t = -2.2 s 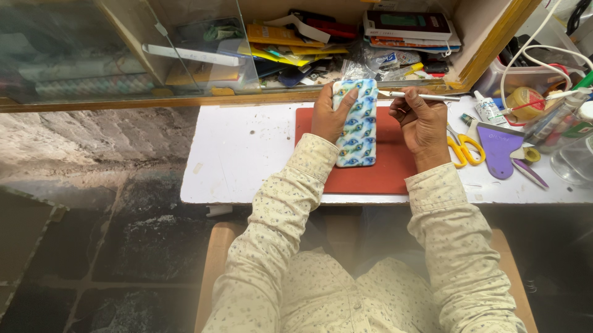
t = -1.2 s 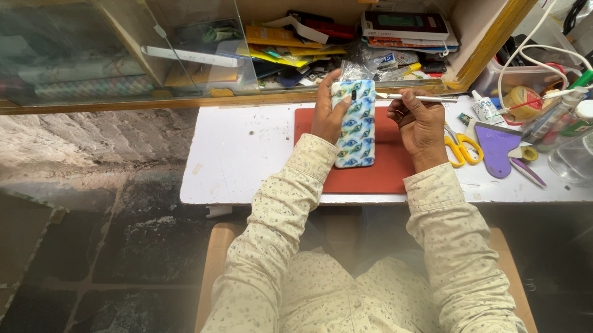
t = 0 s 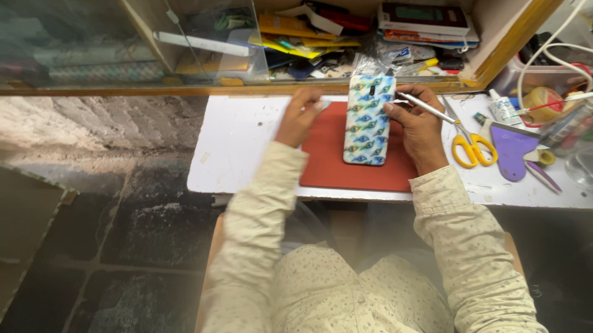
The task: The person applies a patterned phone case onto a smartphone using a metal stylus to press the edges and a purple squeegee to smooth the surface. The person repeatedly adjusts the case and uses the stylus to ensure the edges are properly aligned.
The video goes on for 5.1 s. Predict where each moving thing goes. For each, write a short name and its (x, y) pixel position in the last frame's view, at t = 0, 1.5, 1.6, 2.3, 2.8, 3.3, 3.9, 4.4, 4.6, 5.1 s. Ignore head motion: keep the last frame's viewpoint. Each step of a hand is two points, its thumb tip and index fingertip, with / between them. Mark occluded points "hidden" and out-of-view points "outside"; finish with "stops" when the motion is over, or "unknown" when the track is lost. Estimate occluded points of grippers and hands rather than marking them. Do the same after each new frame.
phone with blue patterned skin: (369, 120) (369, 121) (368, 121) (363, 121) (361, 121) (367, 99) (380, 118) (351, 108) stops
metal stylus knife: (426, 106) (428, 110) (428, 110) (419, 109) (417, 111) (430, 96) (445, 95) (412, 167) (408, 166) (413, 157)
left hand: (323, 103)/(319, 102) (374, 93)/(368, 74) (368, 85)/(365, 75) (367, 104)/(359, 91) (354, 72)/(348, 74) (330, 88)/(330, 89) (372, 121)/(373, 111) (350, 121)/(344, 102) stops
right hand: (387, 106)/(399, 91) (389, 109)/(402, 91) (388, 109)/(401, 91) (384, 111)/(395, 91) (380, 111)/(392, 93) (393, 99)/(411, 80) (428, 80)/(436, 70) (395, 156)/(396, 150) (397, 151)/(395, 148) (390, 152)/(395, 143)

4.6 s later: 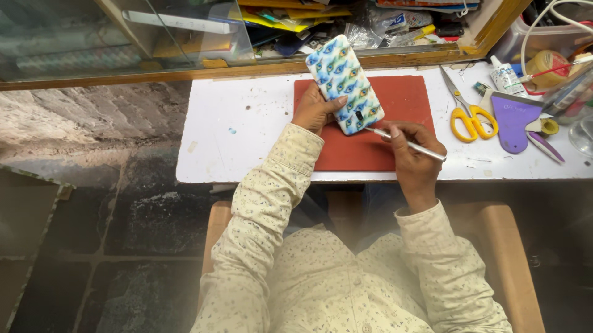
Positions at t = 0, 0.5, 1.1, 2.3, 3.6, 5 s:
metal stylus knife: (406, 143) (410, 134) (403, 140) (399, 143) (400, 145) (363, 133)
right hand: (393, 128)/(392, 125) (386, 129)/(392, 120) (380, 131)/(386, 122) (381, 132)/(383, 124) (381, 133)/(384, 127) (367, 120)/(374, 114)

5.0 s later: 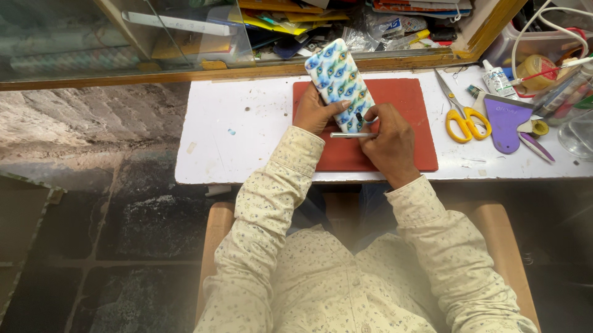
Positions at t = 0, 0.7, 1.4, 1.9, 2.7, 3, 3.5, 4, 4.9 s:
metal stylus knife: (359, 135) (351, 131) (423, 98) (358, 136) (387, 122) (394, 108) (356, 137) (358, 133) (354, 136)
right hand: (364, 122)/(370, 116) (361, 128)/(366, 114) (399, 110)/(410, 100) (363, 125)/(366, 117) (380, 113)/(384, 113) (383, 113)/(386, 112) (365, 125)/(367, 123) stops

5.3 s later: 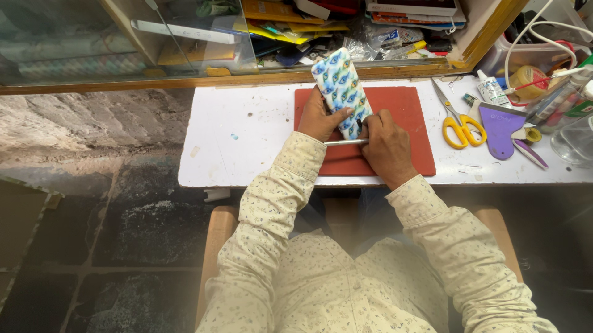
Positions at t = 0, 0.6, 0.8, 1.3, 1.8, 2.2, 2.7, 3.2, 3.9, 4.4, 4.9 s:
phone with blue patterned skin: (343, 96) (342, 94) (342, 92) (342, 93) (342, 101) (353, 111) (359, 113) (359, 114) (348, 112) (347, 142) (343, 147)
metal stylus knife: (353, 142) (422, 106) (421, 107) (390, 113) (405, 109) (437, 108) (419, 47) (442, 36) (451, 109) (434, 142) (429, 146)
left hand: (351, 110)/(339, 85) (348, 107)/(338, 83) (345, 105)/(335, 85) (346, 106)/(338, 87) (328, 94)/(319, 82) (334, 103)/(326, 90) (352, 121)/(356, 106) (367, 82)/(360, 80) (356, 89)/(348, 78) (372, 140)/(381, 110) (367, 149)/(375, 121)
right hand: (364, 128)/(367, 126) (401, 104)/(401, 109) (399, 105)/(393, 103) (368, 118)/(367, 113) (381, 116)/(379, 103) (400, 107)/(395, 101) (377, 72)/(379, 68) (416, 41)/(392, 54) (440, 89)/(418, 94) (397, 133)/(401, 125) (394, 143)/(395, 135)

